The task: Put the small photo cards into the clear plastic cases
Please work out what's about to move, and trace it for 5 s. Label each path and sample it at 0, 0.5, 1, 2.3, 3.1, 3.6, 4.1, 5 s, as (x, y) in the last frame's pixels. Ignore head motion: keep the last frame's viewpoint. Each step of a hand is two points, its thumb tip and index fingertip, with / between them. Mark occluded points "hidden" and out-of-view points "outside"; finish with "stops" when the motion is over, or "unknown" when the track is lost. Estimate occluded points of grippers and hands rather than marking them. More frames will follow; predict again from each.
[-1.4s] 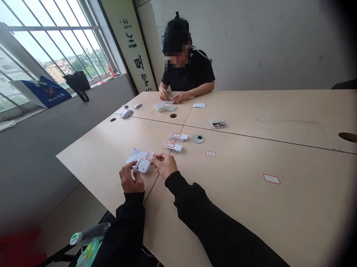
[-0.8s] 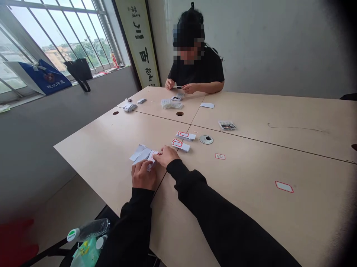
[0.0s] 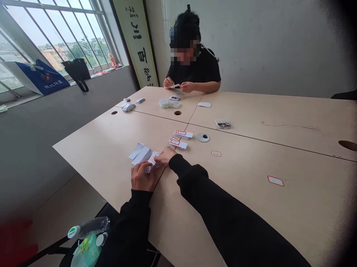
stack of white cards with red-bordered label: (153, 160) (147, 167) (148, 169) (150, 173) (156, 173) (155, 173) (155, 167) (157, 165)
left hand: (151, 169)/(152, 165) (141, 176)/(135, 172) (145, 180)/(138, 167) (145, 180)/(149, 167) (153, 181)/(152, 175) (154, 178)/(152, 168) (156, 171)/(152, 160) (143, 179)/(138, 174)
right hand: (156, 160)/(160, 160) (150, 165)/(155, 164) (151, 170)/(155, 169) (157, 175)/(151, 163) (168, 170)/(154, 162) (164, 164)/(162, 166) (165, 161)/(160, 161) (217, 140)/(211, 137)

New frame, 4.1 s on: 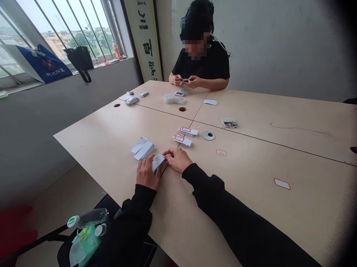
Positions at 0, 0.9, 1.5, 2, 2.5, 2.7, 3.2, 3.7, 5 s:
stack of white cards with red-bordered label: (158, 162) (160, 160) (160, 160) (160, 160) (160, 160) (161, 158) (152, 150) (149, 150) (149, 150)
stack of white cards with red-bordered label: (145, 151) (145, 151) (145, 151) (145, 151) (146, 144) (166, 129) (182, 139) (173, 150) (163, 159)
left hand: (158, 166)/(155, 155) (145, 173)/(140, 168) (136, 162)/(135, 155) (139, 164)/(137, 157) (145, 166)/(136, 158) (162, 163)/(158, 153) (150, 156)/(150, 148) (157, 154)/(156, 145) (160, 163)/(163, 159)
right hand: (168, 156)/(162, 156) (223, 138)/(218, 134) (150, 143)/(153, 142) (149, 150)/(152, 149) (151, 141)/(153, 140) (169, 127)/(172, 125) (187, 139)/(189, 135) (178, 150)/(181, 144) (171, 157)/(168, 157)

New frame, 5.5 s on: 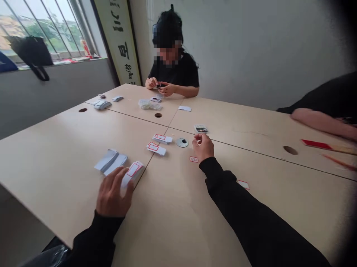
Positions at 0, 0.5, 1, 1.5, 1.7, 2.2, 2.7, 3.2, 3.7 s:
clear plastic case with dark printed card: (201, 129) (202, 129) (216, 173) (230, 182) (256, 195) (263, 200) (262, 200) (262, 199) (273, 221)
left hand: (132, 180)/(131, 169) (152, 198)/(165, 190) (166, 191)/(172, 182) (230, 193)/(226, 172) (275, 211)/(248, 179) (297, 218)/(256, 181) (295, 217)/(256, 180) (294, 217)/(256, 180) (287, 212)/(274, 202)
right hand: (196, 140)/(194, 137) (197, 131)/(207, 127) (248, 169)/(236, 157) (263, 197)/(250, 185) (294, 210)/(271, 205) (301, 210)/(278, 210) (298, 210)/(277, 209) (297, 213)/(275, 205) (306, 213)/(281, 206)

